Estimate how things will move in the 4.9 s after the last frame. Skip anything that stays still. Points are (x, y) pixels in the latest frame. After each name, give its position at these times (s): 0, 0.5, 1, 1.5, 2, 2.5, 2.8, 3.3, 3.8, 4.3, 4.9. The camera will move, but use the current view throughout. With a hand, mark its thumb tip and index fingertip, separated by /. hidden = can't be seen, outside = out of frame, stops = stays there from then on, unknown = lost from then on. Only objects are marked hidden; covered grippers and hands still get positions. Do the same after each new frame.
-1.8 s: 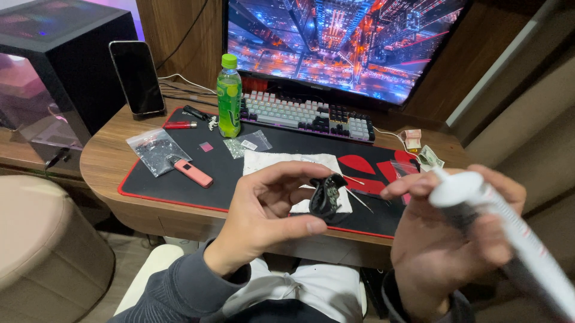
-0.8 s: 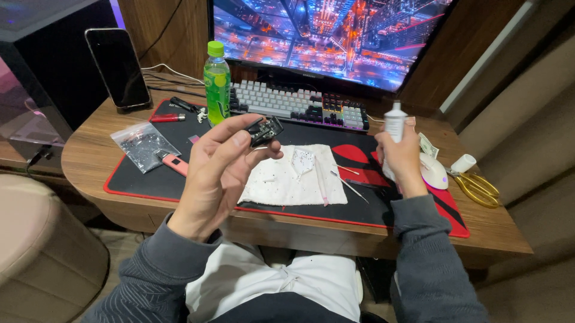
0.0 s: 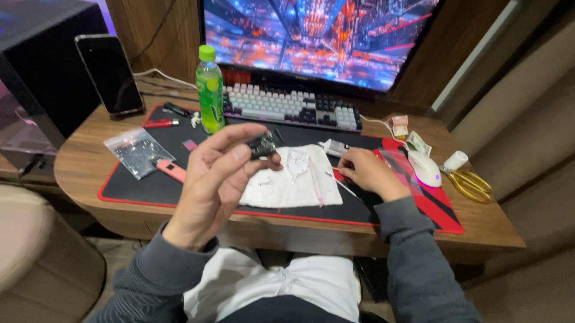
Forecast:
black claw hair clip with rhinestones: (263, 145) (294, 186) (304, 193) stops
cotton swab: (339, 169) (355, 197) (322, 205) (312, 207) (307, 208) (308, 209) (308, 210) (303, 211) (309, 210) (307, 209) (303, 209)
left hand: (245, 150)/(261, 132) (271, 187)/(305, 162) (286, 199)/(307, 167) (291, 201)/(309, 171) (292, 202)/(309, 171) (292, 202)/(310, 173) (292, 202)/(309, 174) (297, 205)/(310, 173) stops
right hand: (341, 169)/(341, 172) (373, 186)/(381, 183) (360, 199)/(361, 197) (352, 198)/(348, 197) (349, 202)/(346, 196) (348, 206)/(345, 200) (348, 203)/(343, 199) (349, 200)/(342, 197) (342, 211)/(343, 198) (342, 208)/(342, 198) (341, 201)/(339, 198)

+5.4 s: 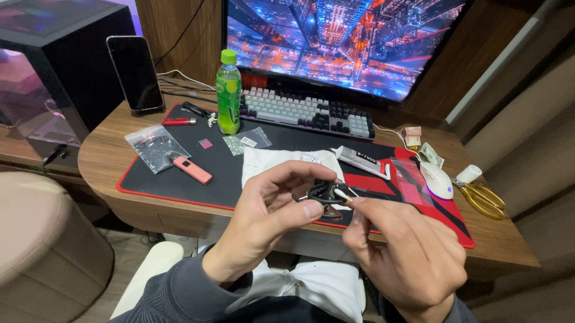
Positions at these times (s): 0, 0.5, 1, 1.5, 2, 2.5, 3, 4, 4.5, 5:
black claw hair clip with rhinestones: (324, 195) (324, 194) (324, 194) (326, 194) (325, 193) (322, 186) (263, 138) (267, 138) (271, 140) (274, 142)
cotton swab: (348, 197) (348, 199) (350, 197) (349, 199) (349, 202) (388, 192) (347, 162) hidden hidden hidden
white and pink rhinestone picker pen: hidden hidden hidden hidden hidden hidden (325, 188) (342, 153) (344, 151) (340, 150)
left hand: (320, 206)/(331, 178) (317, 203)/(329, 177) (317, 204)/(330, 176) (318, 200)/(330, 177) (316, 199)/(329, 176) (306, 179)/(327, 174) (239, 128)/(270, 130) (244, 128)/(270, 138) (248, 133)/(274, 137) (253, 134)/(275, 143)
right hand: (362, 202)/(357, 202) (366, 205)/(356, 204) (363, 206)/(361, 199) (362, 207)/(360, 202) (361, 206)/(357, 203) (410, 192)/(407, 196) (345, 161)/(345, 161) (335, 152)/(336, 144) (321, 158)/(320, 162) (318, 160)/(319, 164)

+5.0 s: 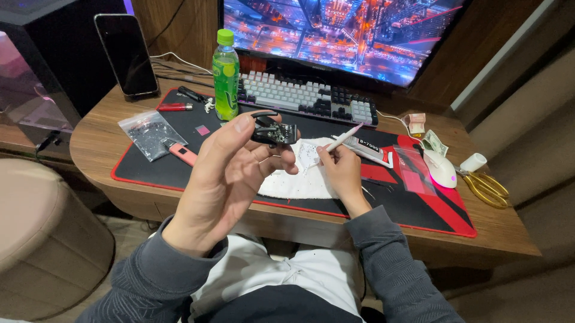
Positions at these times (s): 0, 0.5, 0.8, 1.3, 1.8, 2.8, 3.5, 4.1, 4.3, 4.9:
black claw hair clip with rhinestones: (274, 132) (276, 133) (277, 134) (284, 141) (320, 171) (335, 202) (333, 201) (326, 187) (322, 182) (290, 149)
white and pink rhinestone picker pen: (342, 138) (338, 140) (337, 140) (368, 132) (476, 157) (479, 257) (475, 255) (493, 187) (457, 144) (347, 138)
left hand: (251, 123)/(276, 133) (255, 124)/(273, 140) (256, 125)/(281, 136) (262, 133)/(287, 129) (301, 168)/(324, 155) (329, 232)/(337, 165) (328, 230)/(336, 165) (306, 200)/(337, 158) (300, 189)/(333, 157) (267, 150)/(297, 124)
right hand: (320, 148)/(320, 153) (317, 150)/(319, 153) (317, 151)/(319, 155) (345, 129)/(341, 138) (405, 157)/(394, 161) (376, 211)/(377, 202) (373, 207)/(372, 201) (430, 172)/(415, 172) (414, 130)/(405, 135) (323, 145)/(322, 150)

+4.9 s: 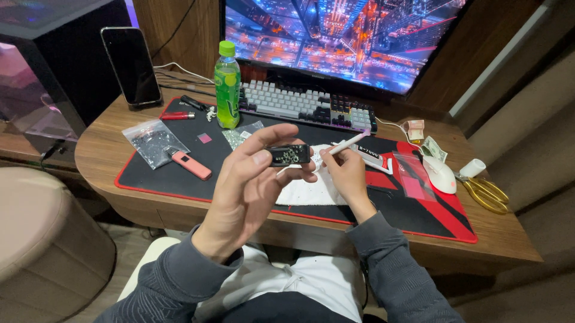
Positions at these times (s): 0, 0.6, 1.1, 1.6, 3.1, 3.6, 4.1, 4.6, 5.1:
black claw hair clip with rhinestones: (289, 155) (290, 154) (293, 156) (298, 157) (326, 185) (326, 184) (327, 183) (314, 176) (304, 165)
white and pink rhinestone picker pen: (346, 144) (336, 147) (334, 146) (374, 124) (423, 240) (419, 239) (428, 235) (450, 156) (349, 139)
left hand: (267, 156)/(296, 131) (273, 154)/(296, 133) (276, 155)/(298, 136) (282, 156)/(302, 138) (327, 215)/(324, 159) (326, 213)/(322, 158) (322, 208)/(322, 156) (293, 180)/(321, 151) (287, 168)/(307, 143)
right hand: (323, 151)/(322, 156) (316, 156)/(316, 160) (316, 158)/(315, 163) (341, 130)/(341, 135) (359, 198)/(363, 187) (356, 196)/(359, 186) (365, 199)/(366, 185) (406, 140)/(404, 141) (327, 142)/(326, 146)

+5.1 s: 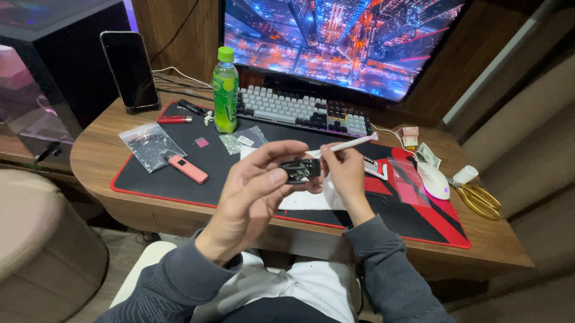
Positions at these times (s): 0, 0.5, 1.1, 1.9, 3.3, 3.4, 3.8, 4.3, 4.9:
black claw hair clip with rhinestones: (300, 170) (284, 152) (286, 154) (288, 155) (311, 188) (311, 188) (310, 188) (310, 187) (307, 180)
white and pink rhinestone picker pen: (344, 145) (333, 147) (329, 142) (327, 143) (419, 250) (417, 250) (410, 254) (405, 250) (455, 229)
left hand: (284, 173)/(303, 149) (266, 154)/(286, 136) (269, 154)/(289, 137) (272, 156)/(291, 141) (303, 212)/(310, 159) (303, 211)/(311, 160) (302, 213)/(311, 159) (301, 212)/(309, 159) (287, 191)/(311, 157)
right hand: (323, 148)/(321, 152) (312, 154)/(312, 158) (311, 148)/(311, 155) (310, 150)/(311, 157) (349, 203)/(353, 199) (347, 204)/(352, 198) (341, 204)/(346, 198) (339, 200)/(343, 195) (382, 194)/(384, 190)

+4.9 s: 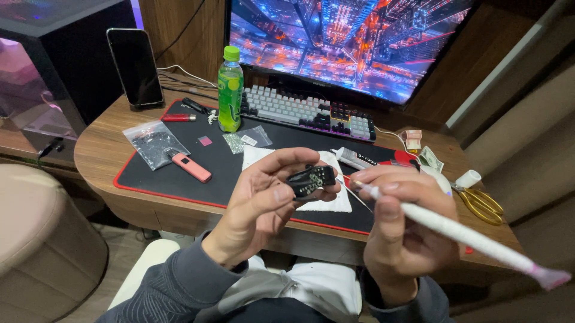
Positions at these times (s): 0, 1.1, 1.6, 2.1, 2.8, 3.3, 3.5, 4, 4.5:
black claw hair clip with rhinestones: (311, 180) (297, 175) (309, 196) (299, 189) (304, 175) (299, 165) (303, 168) (309, 175) (312, 178)
white and pink rhinestone picker pen: (460, 233) hidden hidden outside (390, 151) (387, 151) (387, 151) (392, 150) (393, 150)
left hand: (291, 191)/(315, 158) (276, 178)/(303, 155) (296, 214)/(313, 166) (285, 209)/(302, 161) (294, 190)/(304, 159) (294, 180)/(287, 147) (300, 185)/(289, 147) (309, 193)/(301, 149) (312, 194)/(310, 157)

